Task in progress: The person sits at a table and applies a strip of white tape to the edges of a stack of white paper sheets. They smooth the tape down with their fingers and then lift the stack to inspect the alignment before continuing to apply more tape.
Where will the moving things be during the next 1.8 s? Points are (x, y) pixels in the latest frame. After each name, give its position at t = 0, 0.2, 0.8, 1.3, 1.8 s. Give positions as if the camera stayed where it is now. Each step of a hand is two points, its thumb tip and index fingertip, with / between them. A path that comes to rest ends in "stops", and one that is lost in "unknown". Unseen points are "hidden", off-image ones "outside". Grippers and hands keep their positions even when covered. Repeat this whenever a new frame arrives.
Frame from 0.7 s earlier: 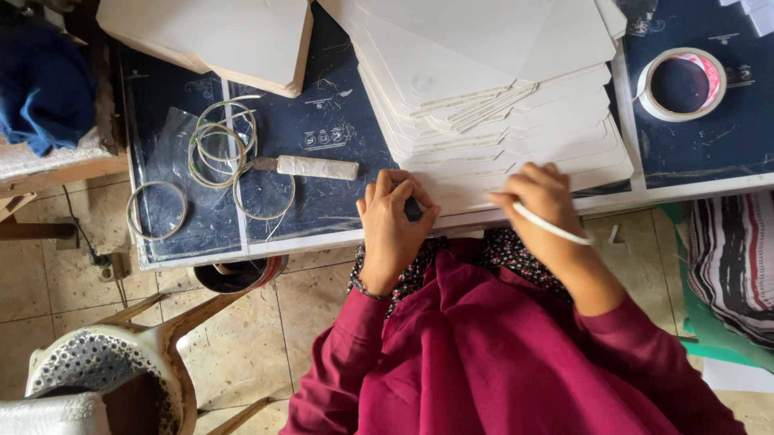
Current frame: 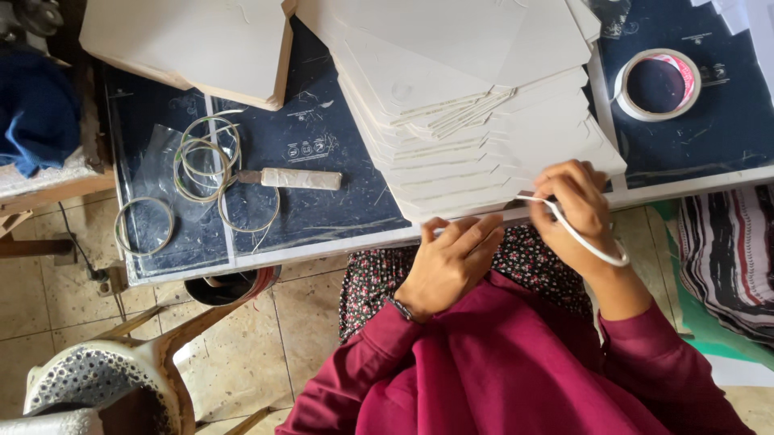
thin white tape roll: (585, 234) (563, 239) (571, 249) (518, 230) (534, 230)
left hand: (490, 244)/(502, 229) (483, 255)/(494, 224) (490, 195)/(479, 189) (404, 194)/(400, 195) (420, 224)/(406, 217)
right hand: (524, 198)/(540, 204) (530, 184)/(525, 198) (536, 193)/(537, 206) (454, 207)/(468, 225) (474, 202)/(492, 213)

